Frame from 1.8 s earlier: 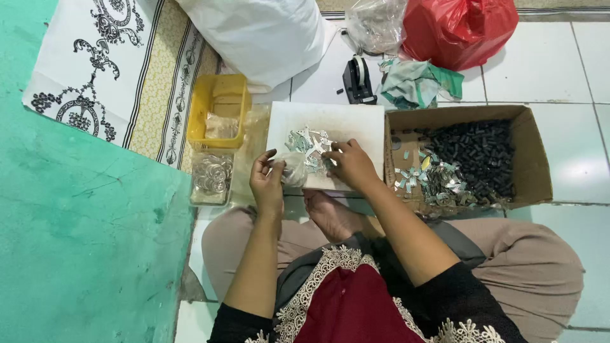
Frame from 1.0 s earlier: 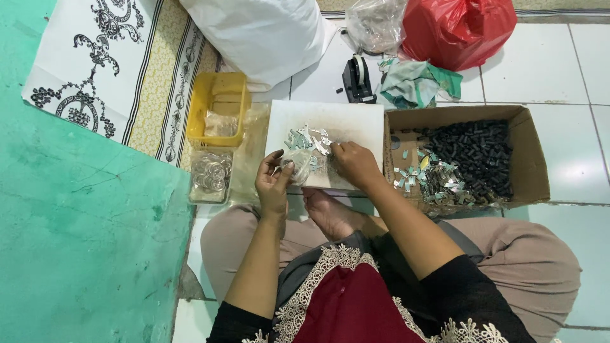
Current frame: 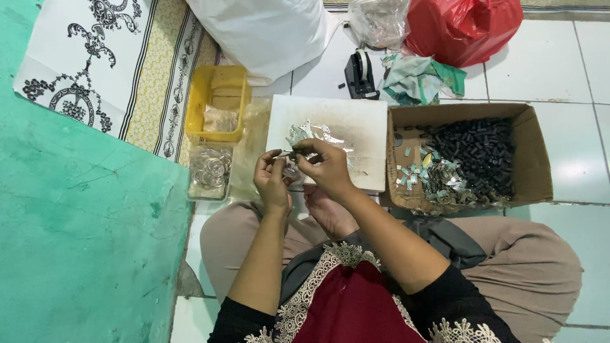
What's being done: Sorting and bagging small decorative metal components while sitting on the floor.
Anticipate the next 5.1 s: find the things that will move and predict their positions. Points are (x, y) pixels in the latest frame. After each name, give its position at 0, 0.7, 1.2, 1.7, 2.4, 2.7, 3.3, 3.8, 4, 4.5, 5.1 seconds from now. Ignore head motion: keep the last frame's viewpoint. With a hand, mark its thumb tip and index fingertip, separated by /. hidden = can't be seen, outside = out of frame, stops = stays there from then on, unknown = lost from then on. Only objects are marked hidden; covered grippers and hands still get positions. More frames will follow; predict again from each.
small clear plastic bag: (291, 168) (295, 168) (292, 160) (278, 165) (279, 166) (282, 166) (282, 167) (286, 165) (289, 165) (290, 161) (287, 153)
bunch of silver metal ornaments: hidden hidden hidden hidden hidden (313, 151) (316, 148) (324, 131) (304, 137) (295, 151) hidden
left hand: (284, 158)/(278, 152) (286, 158)/(281, 153) (298, 161)/(284, 151) (257, 158)/(243, 152) (266, 157)/(255, 149) (267, 157)/(256, 150) (270, 158)/(261, 150) (274, 151)/(267, 148) (276, 143)/(270, 143) (280, 140)/(279, 136) (278, 139)/(268, 132)
right hand: (295, 157)/(297, 144) (300, 163)/(297, 155) (303, 160)/(296, 143) (298, 134)/(296, 120) (305, 158)/(297, 148) (318, 157)/(312, 149) (322, 155)/(324, 144) (327, 135)/(333, 123) (305, 140)/(311, 125) (299, 153)/(294, 145) (296, 156)/(293, 132)

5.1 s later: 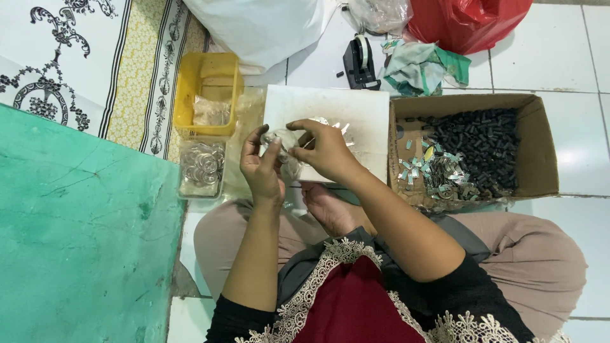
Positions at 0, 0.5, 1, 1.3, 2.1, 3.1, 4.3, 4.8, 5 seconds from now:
small clear plastic bag: (284, 151) (280, 154) (282, 156) (282, 156) (284, 154) (296, 156) (276, 155) (287, 153) (287, 155)
bunch of silver metal ornaments: hidden hidden hidden (329, 138) (334, 116) (299, 142) hidden hidden hidden
left hand: (274, 136)/(263, 128) (272, 144)/(253, 131) (276, 146)/(259, 135) (277, 147)/(260, 134) (280, 147)/(264, 134) (292, 145)/(280, 124) (255, 147)/(247, 132) (272, 152)/(268, 132) (274, 153)/(270, 135)
right hand: (293, 153)/(290, 128) (317, 151)/(316, 126) (324, 156)/(318, 148) (322, 157)/(320, 149) (336, 120)/(335, 114) (313, 148)/(316, 150) (344, 156)/(340, 132) (315, 150)/(308, 131) (319, 157)/(311, 141)

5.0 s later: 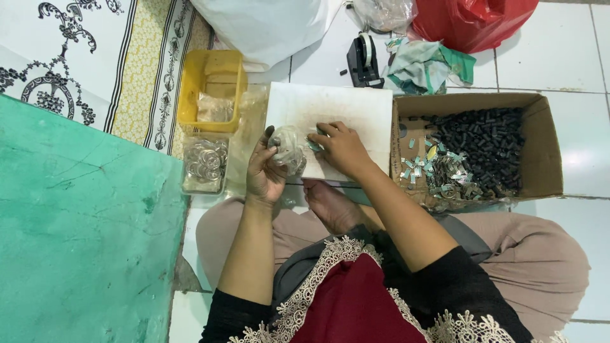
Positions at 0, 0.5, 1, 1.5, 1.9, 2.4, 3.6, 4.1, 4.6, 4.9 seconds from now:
small clear plastic bag: (288, 151) (292, 149) (314, 146) (317, 148) (314, 150) (308, 158) (299, 150) (298, 150) (305, 156) (303, 160)
bunch of silver metal ornaments: hidden (325, 140) (334, 135) (346, 113) (323, 118) (303, 143) hidden hidden hidden hidden
silver metal ornament: hidden hidden hidden hidden hidden hidden (323, 145) (328, 132) (310, 119) (296, 144)
left hand: (275, 149)/(272, 131) (280, 148)/(275, 128) (305, 141)/(296, 123) (305, 144)/(293, 127) (305, 143)/(294, 128) (299, 143)/(287, 129) (287, 147)/(274, 132) (286, 147)/(274, 133) (295, 148)/(282, 134) (293, 149)/(283, 136)
right hand: (320, 154)/(313, 138) (326, 150)/(321, 131) (325, 147)/(322, 130) (341, 113)/(344, 94) (318, 116)/(318, 102) (307, 141)/(306, 135) (331, 152)/(328, 140) (334, 142)/(332, 134) (306, 128)/(309, 118) (296, 146)/(300, 137)

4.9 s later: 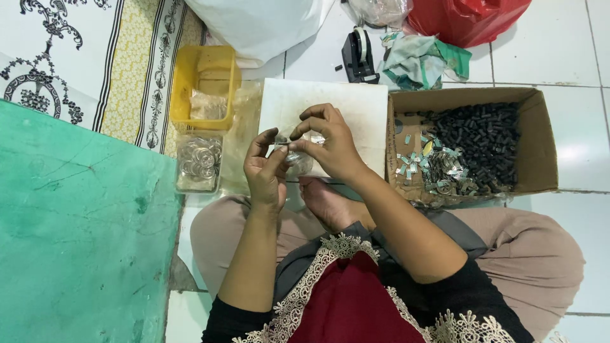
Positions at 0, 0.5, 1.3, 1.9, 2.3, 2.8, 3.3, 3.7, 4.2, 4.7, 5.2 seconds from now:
small clear plastic bag: (296, 158) (271, 148) (267, 146) (275, 148) (269, 155) (275, 147) (299, 148) (301, 142) (297, 137) (303, 139) (299, 136)
bunch of silver metal ornaments: (315, 139) (315, 139) (306, 136) (300, 135) (296, 137) (309, 125) (301, 109) (307, 107) (309, 118) hidden hidden
left hand: (286, 146)/(276, 133) (252, 141)/(239, 128) (247, 137)/(234, 128) (263, 136)/(247, 124) (254, 150)/(249, 149) (258, 140)/(257, 141) (299, 133)/(296, 135) (298, 125)/(294, 124) (291, 126)/(289, 125) (304, 129)/(302, 125) (294, 129)/(293, 121)
right hand: (289, 144)/(293, 134) (331, 153)/(330, 142) (315, 137)/(312, 126) (305, 142)/(305, 132) (303, 145)/(303, 135) (305, 138)/(307, 126) (301, 111)/(303, 93) (304, 109)/(303, 97) (315, 123)/(312, 117) (320, 132)/(323, 120) (306, 129)/(300, 114)

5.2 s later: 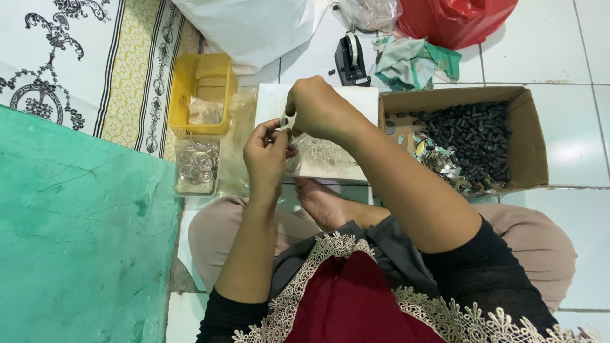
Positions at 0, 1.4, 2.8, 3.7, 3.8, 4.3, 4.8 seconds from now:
small clear plastic bag: (291, 138) (320, 141) (336, 133) (327, 139) (328, 140) (327, 140) (326, 147)
left hand: (286, 131)/(285, 124) (291, 127)/(289, 104) (345, 182)/(334, 163) (319, 128)/(305, 116) (325, 122)/(308, 108) (322, 112)/(310, 102) (307, 117)/(310, 106)
right hand: (297, 131)/(291, 117) (345, 140)/(346, 133) (355, 89)/(365, 74) (339, 99)/(356, 77) (338, 104)/(353, 76) (331, 113)/(343, 89) (346, 112)/(337, 107)

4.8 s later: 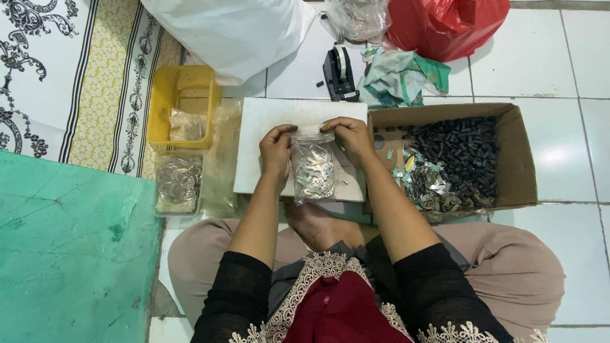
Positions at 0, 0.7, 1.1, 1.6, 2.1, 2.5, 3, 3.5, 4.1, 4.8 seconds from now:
strip of clear tape: hidden hidden hidden hidden hidden hidden hidden hidden (350, 98) (317, 154)
left hand: (293, 136)/(296, 124) (300, 147)/(290, 123) (297, 160)/(307, 147) (307, 183)/(308, 156) (300, 168)/(308, 158) (307, 171)/(305, 166) stops
right hand: (333, 131)/(324, 126) (313, 143)/(317, 120) (329, 159)/(315, 151) (312, 187)/(313, 166) (314, 189)/(315, 167) (350, 108)/(349, 95) (352, 92)/(355, 77) (354, 89)/(364, 76) (360, 105)/(373, 90) (323, 150)/(334, 119)

